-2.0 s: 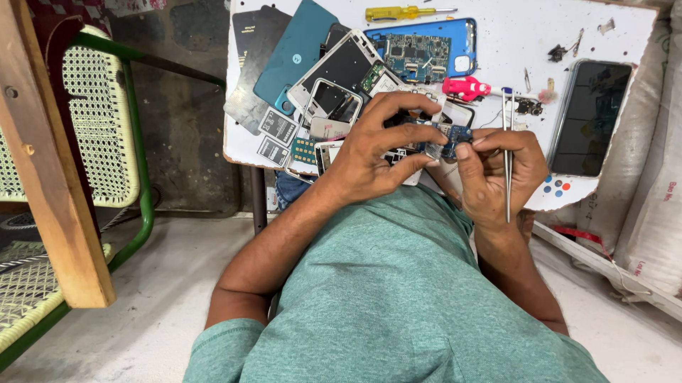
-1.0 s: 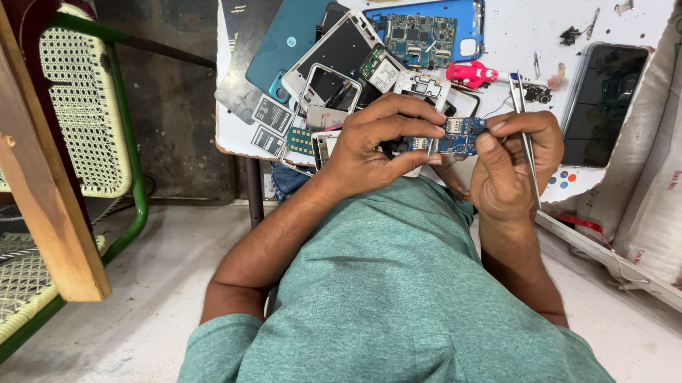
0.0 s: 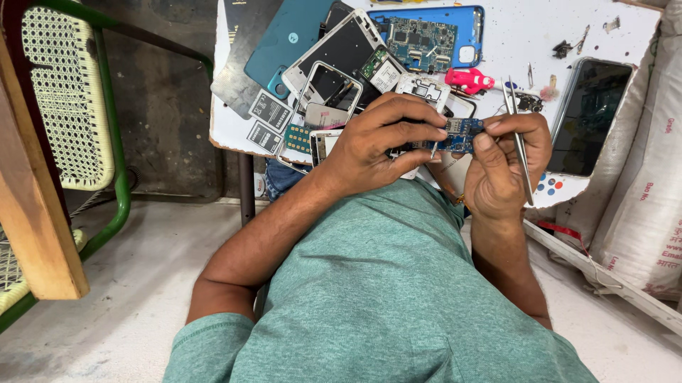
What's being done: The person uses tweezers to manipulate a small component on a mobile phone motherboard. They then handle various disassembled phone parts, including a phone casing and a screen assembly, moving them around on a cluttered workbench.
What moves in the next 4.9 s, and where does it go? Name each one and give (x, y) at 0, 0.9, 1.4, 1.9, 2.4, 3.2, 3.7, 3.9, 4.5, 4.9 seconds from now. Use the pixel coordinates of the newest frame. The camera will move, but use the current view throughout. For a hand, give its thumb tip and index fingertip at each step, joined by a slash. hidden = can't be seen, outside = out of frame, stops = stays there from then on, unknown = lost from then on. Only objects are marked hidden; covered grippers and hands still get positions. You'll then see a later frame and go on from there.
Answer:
small blue phone motherboard: (448, 136) (427, 116) (429, 113) (430, 116) (429, 118) (429, 116) (423, 117) stops
metal tweezers: (518, 140) (494, 119) (499, 116) (509, 112) (506, 111) (505, 112) (506, 114) (508, 113) (490, 120) (492, 119)
left hand: (435, 165)/(444, 138) (421, 138)/(427, 115) (421, 135)/(426, 110) (422, 138)/(428, 112) (422, 135)/(427, 109) (422, 135)/(424, 110) (416, 135)/(417, 109) (417, 136)/(418, 112) (414, 137)/(425, 112) (413, 139)/(419, 90)
right hand: (482, 136)/(501, 130) (469, 116)/(473, 107) (473, 117)/(478, 106) (486, 114)/(490, 102) (483, 112)/(486, 103) (482, 112)/(483, 104) (483, 114)/(484, 103) (484, 113)/(486, 101) (458, 122)/(468, 106) (459, 111)/(473, 107)

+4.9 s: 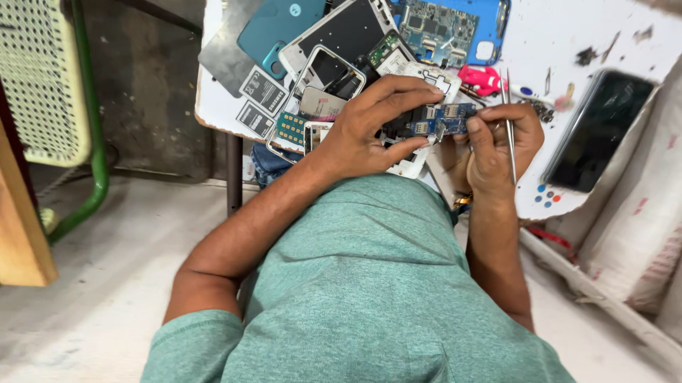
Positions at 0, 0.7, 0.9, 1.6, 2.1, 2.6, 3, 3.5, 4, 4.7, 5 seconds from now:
small blue phone motherboard: (435, 120) (439, 116) (435, 120) (435, 113) (433, 115) (440, 121) (438, 122) (438, 125) (427, 129) (398, 93) (359, 80)
metal tweezers: (509, 130) (509, 131) (514, 133) (512, 134) (510, 135) (509, 140) (506, 148) (501, 149) (470, 179) (489, 186) (553, 138)
left hand: (426, 147)/(440, 96) (418, 139)/(443, 103) (420, 143)/(436, 97) (421, 139)/(425, 73) (417, 137)/(420, 93) (417, 115)/(416, 124) (407, 95)/(412, 123) (409, 97)/(416, 119) (406, 89)/(405, 108) (380, 81)/(380, 92) (341, 60)/(345, 73)
right hand: (475, 118)/(490, 115) (459, 127)/(497, 119) (470, 124)/(499, 124) (472, 126)/(492, 116) (463, 134)/(487, 117) (488, 132)/(482, 129) (484, 135)/(473, 138) (480, 140)/(469, 140) (434, 170)/(436, 173) (461, 158)/(448, 145) (554, 142)/(553, 128)

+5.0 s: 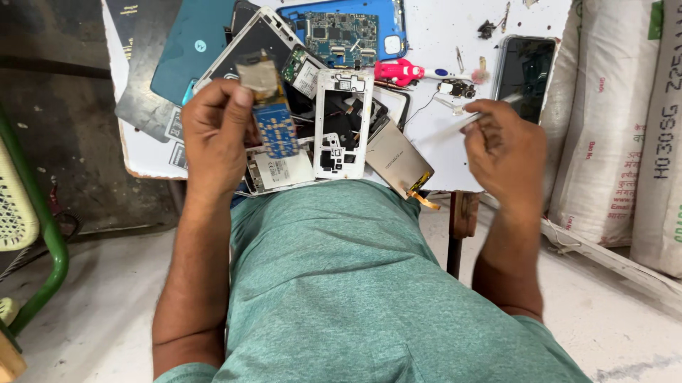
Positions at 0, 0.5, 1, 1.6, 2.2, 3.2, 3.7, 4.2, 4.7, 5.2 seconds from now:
small blue phone motherboard: (269, 106) (239, 104) (261, 101) (288, 102) (272, 129) stops
metal tweezers: (469, 119) (453, 142) stops
gray screen panel with protruding orange cable: (397, 159) (397, 159) (427, 147) (499, 121) (401, 127) (380, 137) (365, 144) (372, 134) (371, 135) (358, 145)
white plastic phone midframe: (343, 124) (343, 124) (358, 112) (355, 106) stops
left hand: (247, 91)/(256, 101) (222, 87)/(224, 75) (266, 92)/(247, 59) (295, 114)/(279, 91) (240, 80)/(214, 44) (201, 95)/(192, 87) (110, 19)/(117, 23) (90, 50)/(85, 41) (112, 59)/(58, 28) outside
right hand: (474, 121)/(470, 109) (414, 144)/(438, 116) (408, 177)/(434, 112) (476, 157)/(507, 83) (399, 155)/(385, 81) (386, 136)/(395, 99) (368, 148)/(372, 115) (379, 132)/(380, 96) (378, 128)/(382, 94) (370, 138)/(374, 106)

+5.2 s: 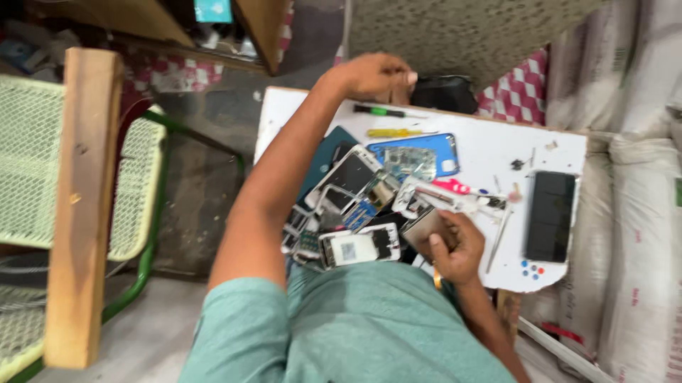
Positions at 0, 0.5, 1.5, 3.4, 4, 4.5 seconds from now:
gray screen panel with protruding orange cable: (428, 233) (443, 229) (461, 226) (494, 228) (489, 229) (484, 227)
thin silver phone bezel: (325, 221) (325, 221) (325, 221) (325, 221) (379, 178) (412, 172)
right hand: (437, 231)/(444, 210) (448, 228)/(456, 210) (467, 229)/(479, 210) (500, 228)/(503, 213) (497, 228)/(505, 212) (490, 226)/(499, 210)

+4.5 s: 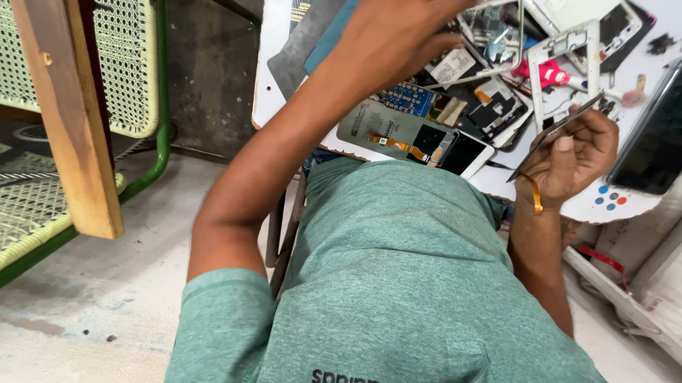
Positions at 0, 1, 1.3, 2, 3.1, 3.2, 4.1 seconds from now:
gray screen panel with protruding orange cable: (554, 138) (552, 137) (545, 131) (581, 126) (571, 124) stops
thin silver phone bezel: (469, 43) (430, 43) (430, 43) (430, 43) (362, 22) (360, 22) (350, 37)
silver phone chassis with black center: (407, 46) (407, 46) (407, 46) (407, 46) (370, 37) (368, 37) (352, 38)
greenish-gray screen assembly with flat orange cable: (396, 134) (364, 123) (501, 122) (581, 113) (566, 112) stops
left hand: (458, 45)/(467, 4) (348, 93)/(345, 64) (553, 54)/(561, 27) (381, 67)/(353, 13) (347, 50)/(323, 16) (339, 43)/(316, 14) (388, 115)/(395, 94)
right hand: (565, 137)/(586, 113) (562, 142)/(586, 114) (541, 139)/(555, 111) (598, 128)/(599, 113) (576, 129)/(583, 113) stops

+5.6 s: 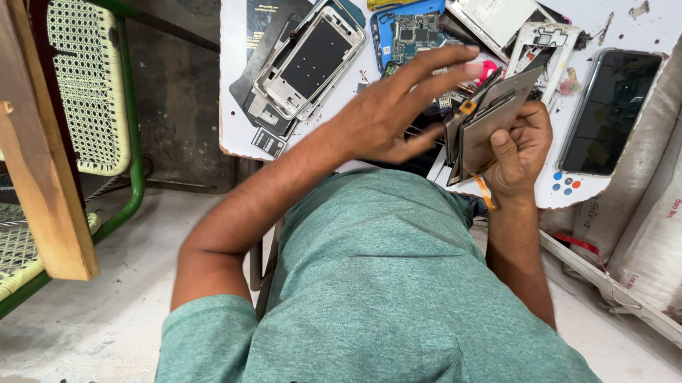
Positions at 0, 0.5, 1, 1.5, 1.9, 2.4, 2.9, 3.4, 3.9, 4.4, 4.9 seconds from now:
gray screen panel with protruding orange cable: (496, 130) (511, 128) (510, 118) (506, 111) (506, 105) (485, 77) (491, 112) (477, 124) outside hidden hidden
greenish-gray screen assembly with flat orange cable: (492, 115) (502, 121) (467, 121) (471, 106) (480, 111) (464, 87) (465, 124) (448, 145) (597, 13) hidden hidden
gray screen panel with dark edge: (456, 122) (463, 90) (443, 103) (426, 93) (466, 112) (452, 85) (453, 113) (437, 125) (573, 2) hidden hidden
left hand: (441, 126)/(466, 77) (461, 106)/(474, 110) (476, 127)/(474, 112) (464, 106)/(470, 109) (491, 128)/(499, 82) (475, 121)/(489, 87) (479, 143)/(485, 77) outside outside outside outside
right hand: (500, 135)/(506, 109) (528, 122)/(519, 112) (522, 120)/(512, 104) (522, 119)/(515, 98) (520, 143)/(528, 74) (424, 179)/(499, 94) (486, 149)/(484, 117) (485, 153)/(481, 123) (668, 38)/(649, 65) unknown

